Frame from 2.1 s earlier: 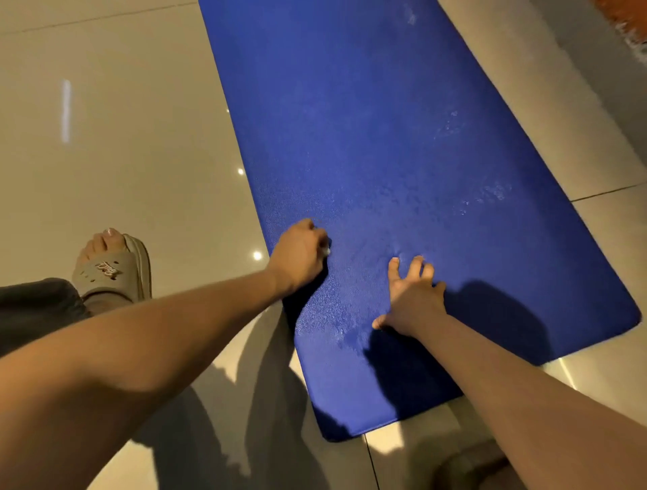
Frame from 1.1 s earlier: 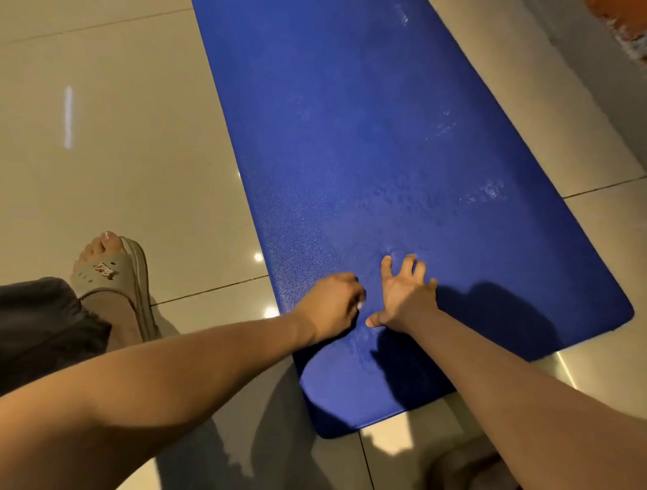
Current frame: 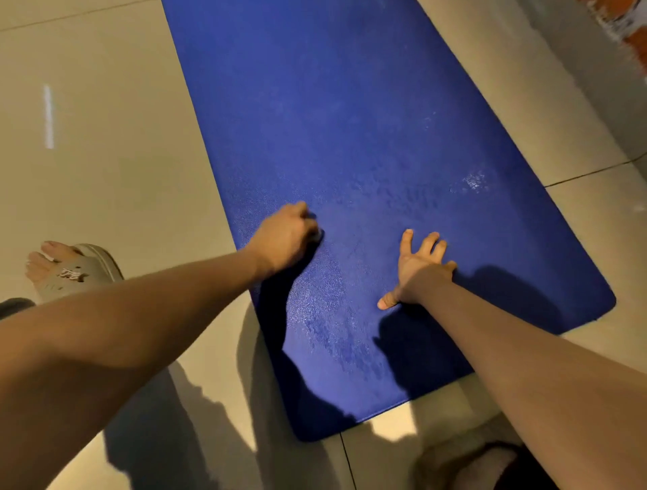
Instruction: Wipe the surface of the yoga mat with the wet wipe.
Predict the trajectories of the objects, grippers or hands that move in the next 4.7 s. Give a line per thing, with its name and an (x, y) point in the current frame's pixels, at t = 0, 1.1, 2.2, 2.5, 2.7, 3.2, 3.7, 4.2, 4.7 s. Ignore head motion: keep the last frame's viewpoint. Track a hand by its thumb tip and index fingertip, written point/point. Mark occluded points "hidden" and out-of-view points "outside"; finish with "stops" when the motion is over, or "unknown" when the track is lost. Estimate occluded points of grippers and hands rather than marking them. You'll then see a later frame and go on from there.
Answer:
crumpled white wet wipe: (317, 235) (329, 216) (368, 270) (327, 187) (353, 216) (350, 187) (393, 270) (370, 190) (379, 182)
left hand: (316, 235)/(313, 237) (318, 220)/(327, 222) (356, 269)/(367, 271) (317, 188)/(323, 188) (340, 219)/(346, 216) (344, 186)/(342, 188) (387, 271)/(394, 268) (362, 191)/(364, 194) (378, 178)/(368, 182)
right hand: (376, 307)/(411, 230) (376, 307)/(412, 229) (378, 305)/(410, 229) (414, 280)/(447, 208) (413, 286)/(446, 211) stops

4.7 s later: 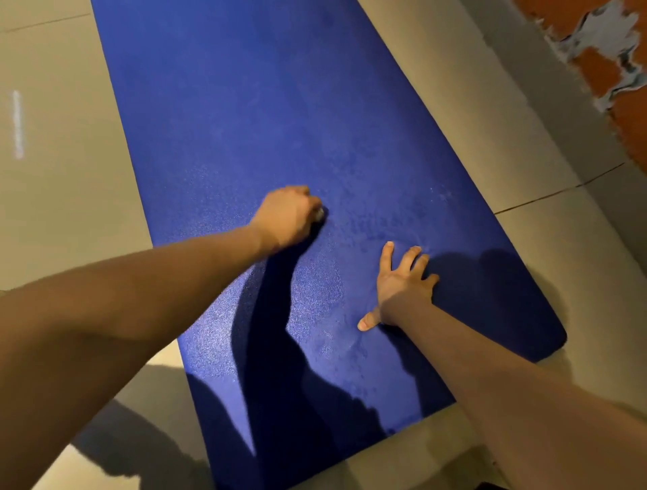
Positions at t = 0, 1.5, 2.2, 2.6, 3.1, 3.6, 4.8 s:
crumpled white wet wipe: (319, 214) (306, 198) (328, 230) (386, 341) (374, 314) (339, 285) (392, 340)
left hand: (317, 211)/(309, 214) (300, 198)/(298, 203) (319, 231)/(321, 233) (377, 343)/(382, 342) (363, 313)/(365, 315) (330, 286)/(328, 285) (387, 342)/(383, 339)
right hand: (357, 326)/(394, 242) (356, 326)/(394, 240) (391, 357)/(393, 265) (393, 356)/(396, 263) (393, 357)/(396, 264) (394, 360)/(395, 264) (423, 356)/(422, 265)

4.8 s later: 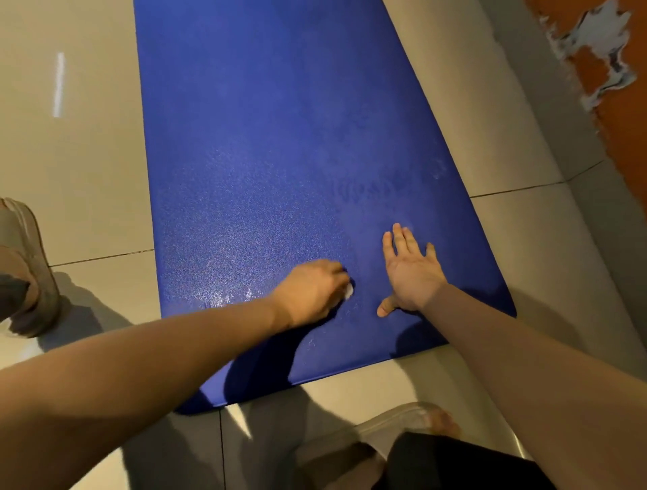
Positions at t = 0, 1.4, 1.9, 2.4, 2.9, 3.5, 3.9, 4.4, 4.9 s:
crumpled white wet wipe: (348, 291) (306, 301) (308, 340) (283, 312) (244, 278) (224, 283) hidden hidden hidden
left hand: (342, 291)/(340, 290) (295, 310)/(299, 305) (301, 347)/(304, 347) (272, 322)/(276, 325) (235, 285)/(234, 285) (220, 278)/(212, 283) (246, 364)/(252, 355) (229, 374)/(234, 365) (211, 348)/(209, 342)
right hand: (377, 314)/(390, 231) (380, 316)/(389, 231) (380, 315)/(389, 231) (380, 314)/(388, 234) (315, 357)/(334, 267) stops

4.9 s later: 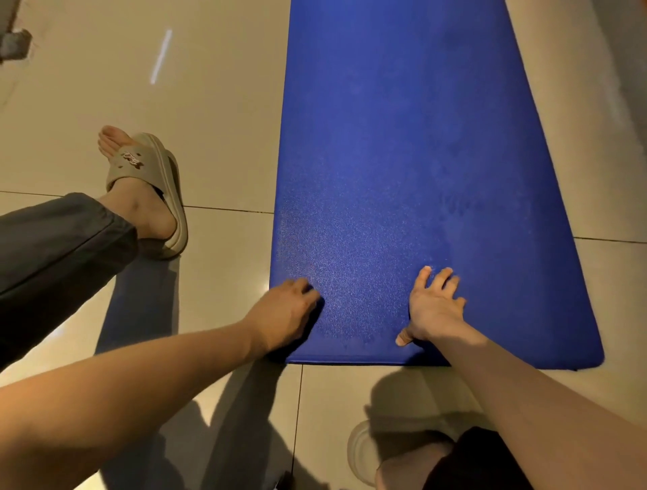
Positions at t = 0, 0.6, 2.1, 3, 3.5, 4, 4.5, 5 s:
crumpled white wet wipe: hidden hidden (266, 312) (265, 330) (275, 334) (270, 345) (282, 344) (295, 346)
left hand: (311, 309)/(309, 304) (301, 312)/(296, 310) (269, 312)/(258, 315) (259, 339)/(258, 335) (278, 343)/(271, 338) (262, 342)/(265, 346) (271, 339)/(266, 339) (255, 350)/(245, 343)
right hand: (394, 343)/(430, 266) (393, 345)/(431, 266) (354, 346)/(380, 266) (354, 347)/(380, 265) (354, 347)/(380, 265) (279, 354)/(289, 338) (285, 346)/(292, 357) (291, 349)/(305, 351)

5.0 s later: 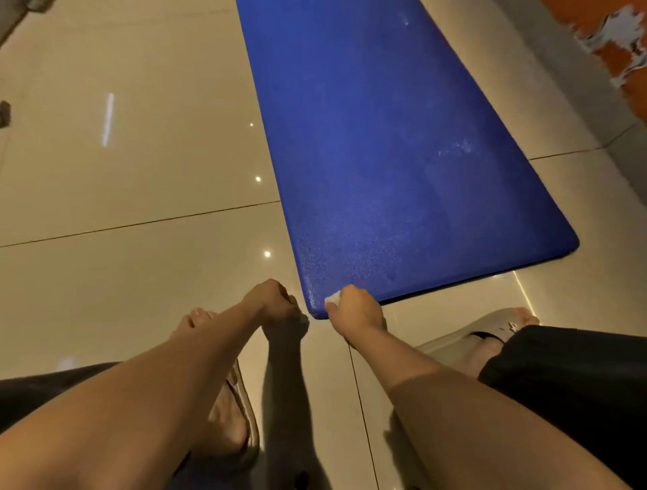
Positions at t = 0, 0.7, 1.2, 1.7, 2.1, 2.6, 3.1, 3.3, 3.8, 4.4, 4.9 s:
crumpled white wet wipe: (333, 299) (351, 293) (331, 301) (388, 291) (455, 271) (462, 268) (458, 264) (465, 259) (466, 246) (452, 249) (450, 261)
left hand: (300, 311)/(288, 310) (321, 322)/(308, 248) (327, 315)/(312, 247) (338, 316)/(314, 256) (338, 318)/(313, 260) (338, 318)/(312, 256) (335, 315)/(312, 257) (333, 313)/(312, 257) stops
right hand: (331, 300)/(342, 302) (353, 290)/(355, 286) (336, 299)/(336, 295) (388, 292)/(389, 292) (451, 273)/(459, 272) (459, 271)/(466, 267) (455, 266)/(459, 264) (463, 258)/(463, 264) (466, 248)/(470, 249) (454, 252)/(453, 253) (449, 263)/(453, 262)

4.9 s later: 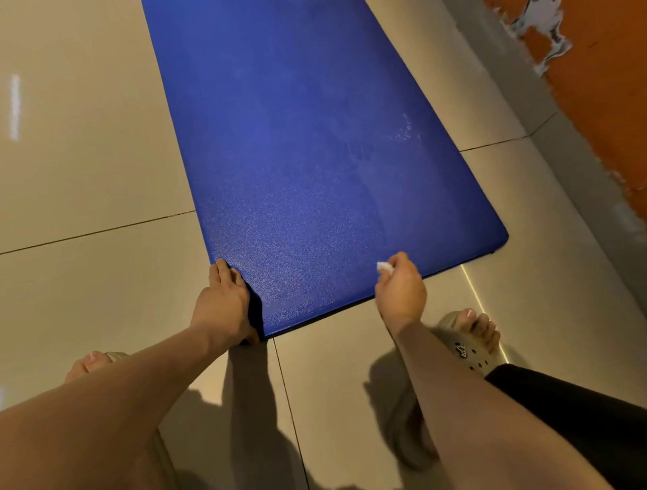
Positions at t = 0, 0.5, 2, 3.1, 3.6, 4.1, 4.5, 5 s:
crumpled white wet wipe: (385, 267) (329, 284) (244, 323) (340, 265) (336, 280) (298, 287) (354, 278) (389, 276)
left hand: (258, 335)/(235, 270) (265, 339)/(235, 265) (242, 330)/(226, 263) (235, 317)/(232, 272) (242, 320)/(234, 281) (269, 327)/(237, 275) (262, 320)/(236, 278) (268, 329)/(237, 284)
right hand: (384, 269)/(388, 267) (330, 284)/(331, 285) (244, 319)/(243, 320) (344, 266)/(346, 269) (340, 282)/(341, 285) (300, 284)/(305, 289) (354, 278)/(359, 280) (387, 276)/(392, 278)

